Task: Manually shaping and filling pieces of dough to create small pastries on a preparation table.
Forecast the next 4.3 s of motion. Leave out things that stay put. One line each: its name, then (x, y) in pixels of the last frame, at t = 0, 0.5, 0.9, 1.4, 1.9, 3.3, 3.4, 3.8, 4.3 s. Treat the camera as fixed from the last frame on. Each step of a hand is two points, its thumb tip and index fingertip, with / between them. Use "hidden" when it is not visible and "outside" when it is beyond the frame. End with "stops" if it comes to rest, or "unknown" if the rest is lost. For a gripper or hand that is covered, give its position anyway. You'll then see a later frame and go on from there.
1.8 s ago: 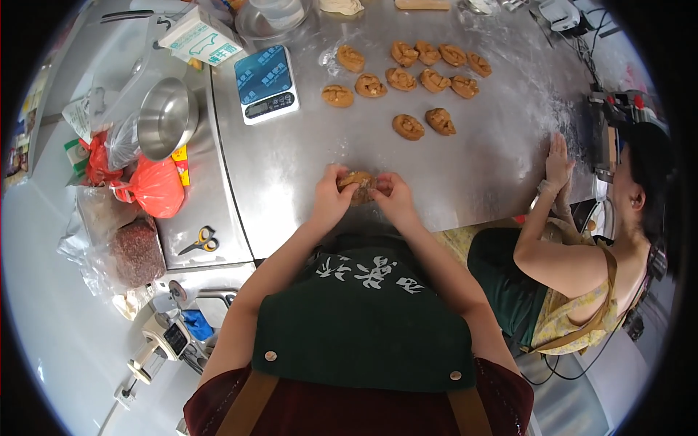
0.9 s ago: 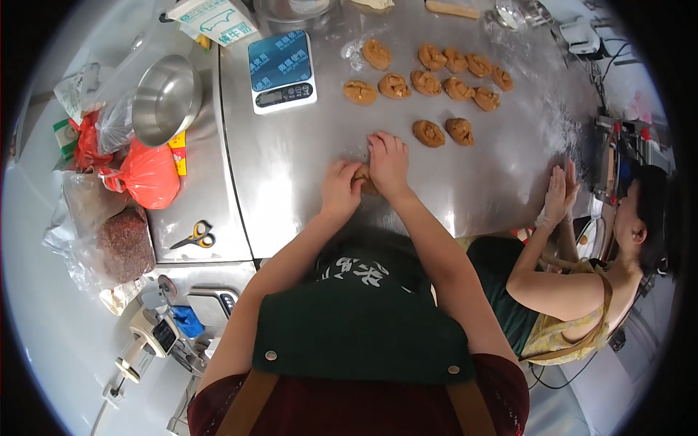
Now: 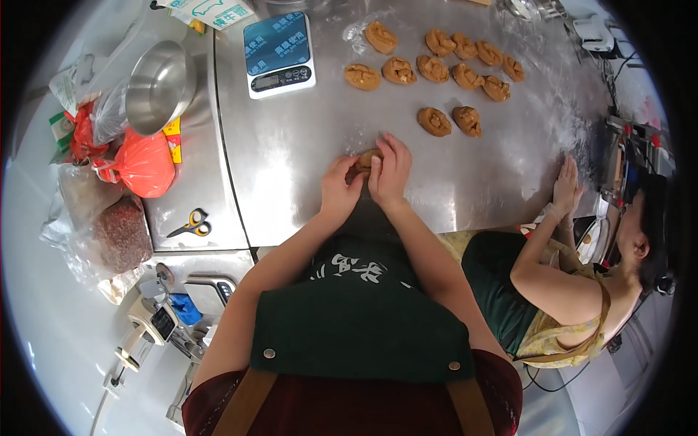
brown filled dough piece: (366, 161) (362, 161) (366, 160) (371, 158) (370, 161) (380, 162) (384, 164) (366, 156) (370, 166)
left hand: (363, 175)/(360, 159) (355, 173)/(355, 152) (364, 179)/(366, 160) (353, 159)/(366, 146) (352, 155)/(355, 136) (372, 155)/(376, 145) (377, 159)/(379, 149) (362, 168)/(360, 148) (354, 174)/(360, 153)
right hand: (375, 155)/(381, 141) (375, 127)/(375, 115) (381, 131)/(384, 121) (386, 128)/(385, 124) (389, 133)/(390, 121) (402, 147)/(401, 139) (410, 161)/(408, 155) (387, 132)/(388, 125) (395, 137)/(396, 126)

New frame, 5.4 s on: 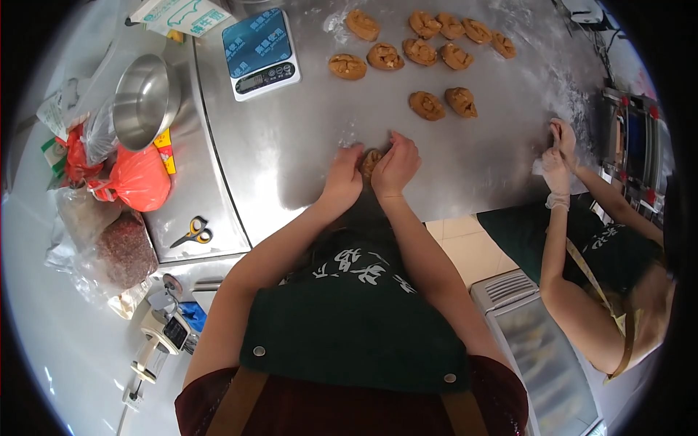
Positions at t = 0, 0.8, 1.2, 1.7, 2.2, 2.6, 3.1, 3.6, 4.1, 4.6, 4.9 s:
brown filled dough piece: (370, 163) (376, 166) (370, 171) (374, 173) (365, 149) (360, 152) (363, 155) (366, 157) (373, 159) (376, 166) (363, 157)
left hand: (350, 169)/(359, 150) (373, 170)/(372, 149) (370, 176)/(372, 155) (367, 178)/(371, 158) (365, 159)/(356, 137) (358, 176)/(354, 150) (351, 172)/(362, 152) (352, 159)/(359, 142) (351, 164)/(357, 139) (362, 169)/(377, 152) (354, 168)/(358, 146)
right hand: (391, 146)/(391, 136) (392, 159)/(387, 151) (379, 166)/(378, 162) (380, 170)/(380, 161) (393, 142)/(392, 135) (374, 129)/(373, 118) (370, 127)/(370, 121) (380, 127)/(381, 119) (392, 141)/(393, 128) (393, 160)/(391, 149) (390, 133)/(386, 126)

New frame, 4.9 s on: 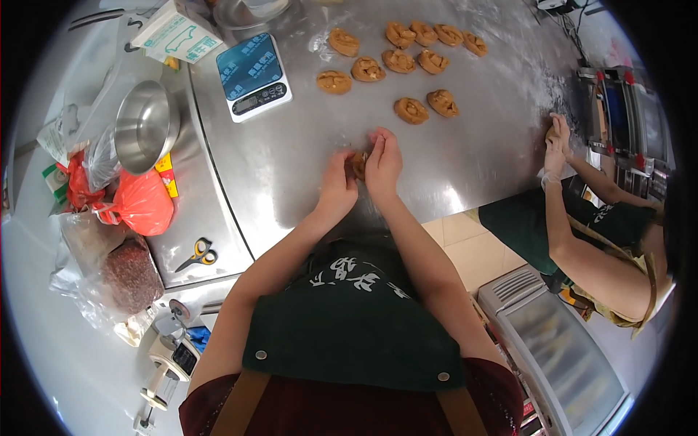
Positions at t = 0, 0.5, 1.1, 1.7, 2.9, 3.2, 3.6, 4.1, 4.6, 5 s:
brown filled dough piece: (358, 165) (355, 166) (355, 170) (361, 176) (361, 173) (360, 176) (357, 181) (357, 169) (360, 167) (356, 180)
left hand: (349, 176)/(352, 154) (344, 176)/(350, 153) (341, 174)/(350, 153) (345, 181)/(358, 162) (346, 196)/(352, 168) (347, 177)/(361, 160) (339, 189)/(350, 166) (345, 188)/(356, 160) (342, 179)/(348, 152) (347, 194)/(355, 169)
right hand: (381, 138)/(376, 132) (375, 140)/(375, 129) (375, 144)/(376, 132) (380, 155)/(381, 143) (380, 160)/(383, 145) (378, 158)/(380, 145) (376, 166)/(379, 151) (376, 145)/(374, 132) (378, 150)/(378, 135) (378, 157)/(378, 145)

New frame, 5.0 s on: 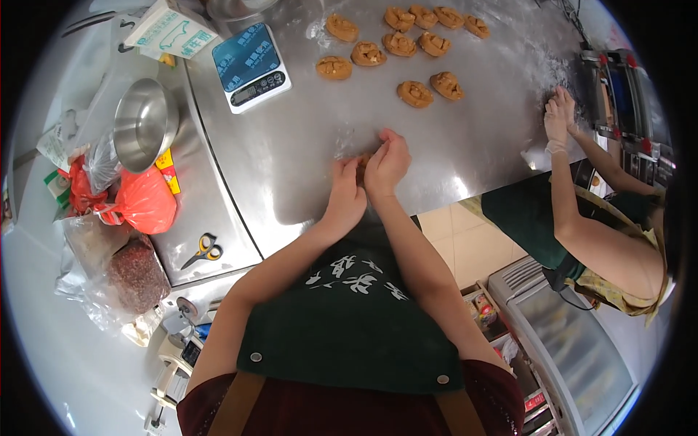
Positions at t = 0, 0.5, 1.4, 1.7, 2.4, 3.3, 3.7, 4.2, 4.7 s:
brown filled dough piece: (362, 168) (364, 168) (366, 164) (370, 159) (370, 168) (378, 186) (376, 176) (375, 164) (373, 169)
left hand: (354, 183)/(360, 157) (350, 183)/(361, 158) (361, 187)/(366, 156) (353, 173)/(358, 146) (355, 177)/(364, 152) (369, 203)/(374, 179) (365, 184)/(363, 156) (361, 172)/(370, 150) (360, 178)/(369, 152)
right hand: (383, 144)/(383, 132) (381, 150)/(383, 135) (384, 137)/(383, 121) (390, 138)/(387, 125) (393, 144)/(389, 132) (395, 164)/(394, 151) (377, 135)/(374, 120) (391, 136)/(388, 122) (391, 146)/(390, 131)

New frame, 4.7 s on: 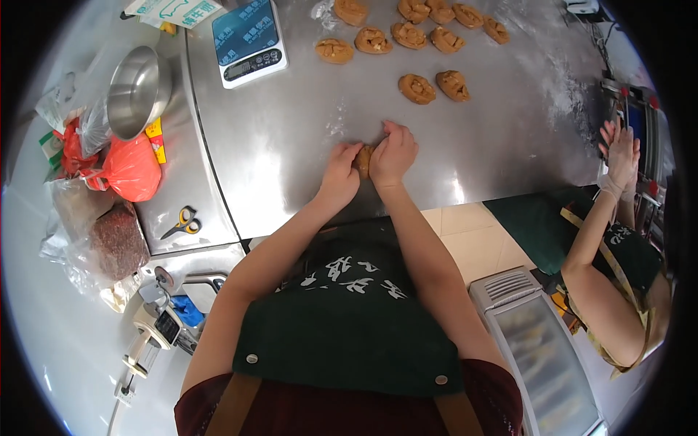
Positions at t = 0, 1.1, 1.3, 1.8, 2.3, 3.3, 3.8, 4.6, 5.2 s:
left hand: (348, 166)/(362, 142) (351, 175)/(363, 139) (354, 186)/(364, 151) (353, 168)/(366, 142) (352, 168)/(368, 142) (349, 171)/(361, 146) (347, 174)/(354, 146) (351, 164)/(366, 141) (348, 183)/(356, 152)

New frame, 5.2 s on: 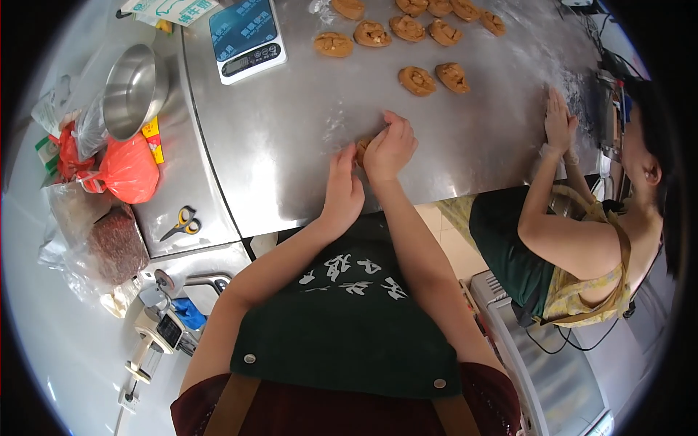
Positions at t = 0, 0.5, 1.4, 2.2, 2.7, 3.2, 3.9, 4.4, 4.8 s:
brown filled dough piece: (361, 152) (365, 155) (364, 169) (362, 142) (367, 151) (370, 163) (364, 152) (367, 156) (369, 158)
left hand: (349, 178)/(356, 147) (352, 180)/(363, 151) (348, 177)/(364, 151) (346, 158)/(354, 127) (351, 171)/(360, 140) (354, 183)/(364, 153) (352, 178)/(363, 144) (356, 175)/(367, 148) (352, 162)/(371, 140)
right hand: (384, 130)/(386, 114) (385, 135)/(385, 120) (388, 150)/(390, 135) (388, 121)/(388, 107) (395, 130)/(394, 117) (396, 141)/(395, 128) (382, 130)/(384, 113) (384, 132)/(386, 116) (392, 140)/(391, 126)

